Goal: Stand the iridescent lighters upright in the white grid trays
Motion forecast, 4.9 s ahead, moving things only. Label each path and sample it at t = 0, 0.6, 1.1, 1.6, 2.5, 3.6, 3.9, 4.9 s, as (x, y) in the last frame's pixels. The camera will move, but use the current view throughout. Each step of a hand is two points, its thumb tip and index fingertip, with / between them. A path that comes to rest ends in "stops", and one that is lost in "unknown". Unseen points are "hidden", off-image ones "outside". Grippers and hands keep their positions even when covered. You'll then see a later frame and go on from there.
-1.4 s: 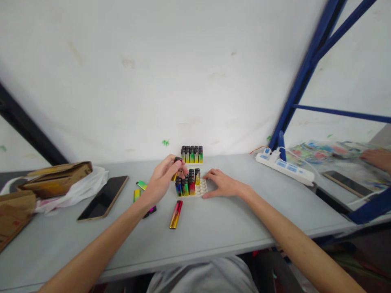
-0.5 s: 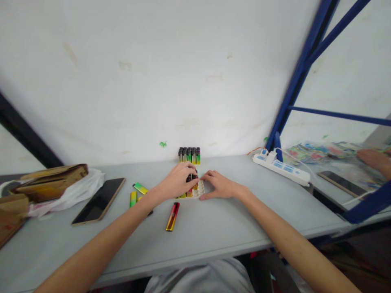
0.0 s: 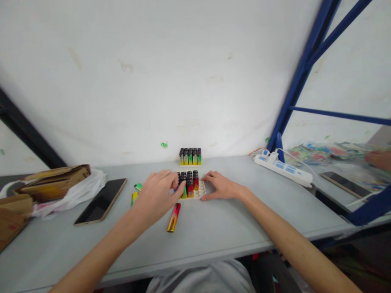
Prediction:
red and yellow lighter: (174, 217) (167, 182) (162, 176) (165, 176) (196, 186) stops
green and yellow lighter: (139, 186) (139, 186) (139, 186) (139, 186) (139, 186) (145, 188) (163, 182) (164, 165)
magenta and yellow lighter: (149, 213) (149, 213) (149, 213) (149, 213) (149, 213) (153, 207) (169, 202) (171, 206)
left hand: (185, 184)/(177, 189) (174, 185)/(172, 185) (165, 163)/(164, 179) (167, 163)/(171, 177) (200, 184)/(202, 184) (156, 198)/(161, 193) (172, 189)/(174, 181) (170, 156)/(170, 157)

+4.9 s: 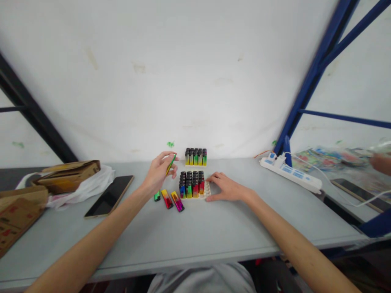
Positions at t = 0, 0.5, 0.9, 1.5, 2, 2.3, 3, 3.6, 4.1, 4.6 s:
green and yellow lighter: (171, 164) (184, 176) (180, 179) (200, 179) (203, 189) stops
green and yellow lighter: (157, 195) (157, 195) (157, 195) (157, 195) (157, 195) (157, 195) (155, 188) (170, 170) (171, 167) (173, 172)
left hand: (177, 155)/(177, 156) (186, 158)/(186, 179) (185, 166)/(180, 183) (205, 177)/(205, 178) (205, 189)/(204, 186) (207, 192)/(213, 182) (162, 184)/(161, 180) (177, 163)/(172, 165) (180, 159)/(178, 167) (177, 160)/(176, 177)

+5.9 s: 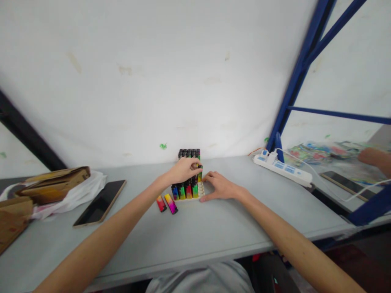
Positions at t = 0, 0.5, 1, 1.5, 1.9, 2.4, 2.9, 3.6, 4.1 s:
red and yellow lighter: (161, 203) (161, 203) (161, 203) (155, 210) (154, 177) (165, 179) (163, 181) (192, 171) (201, 178)
left hand: (203, 171)/(203, 170) (200, 174)/(200, 172) (182, 167)/(185, 164) (155, 213)/(159, 211) (161, 182)/(157, 176) (167, 168)/(168, 183) (168, 173)/(164, 186) (197, 165)/(197, 168) (202, 175)/(202, 174)

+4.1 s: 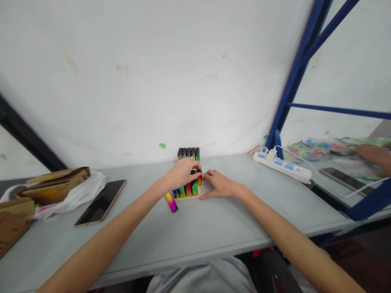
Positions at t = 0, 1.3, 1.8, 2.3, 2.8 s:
magenta and yellow lighter: (171, 203) (170, 205) (155, 188) (169, 169) (159, 174)
left hand: (201, 173)/(201, 172) (168, 207)/(172, 204) (162, 193)/(158, 189) (172, 158)/(175, 174) (162, 166)/(161, 178)

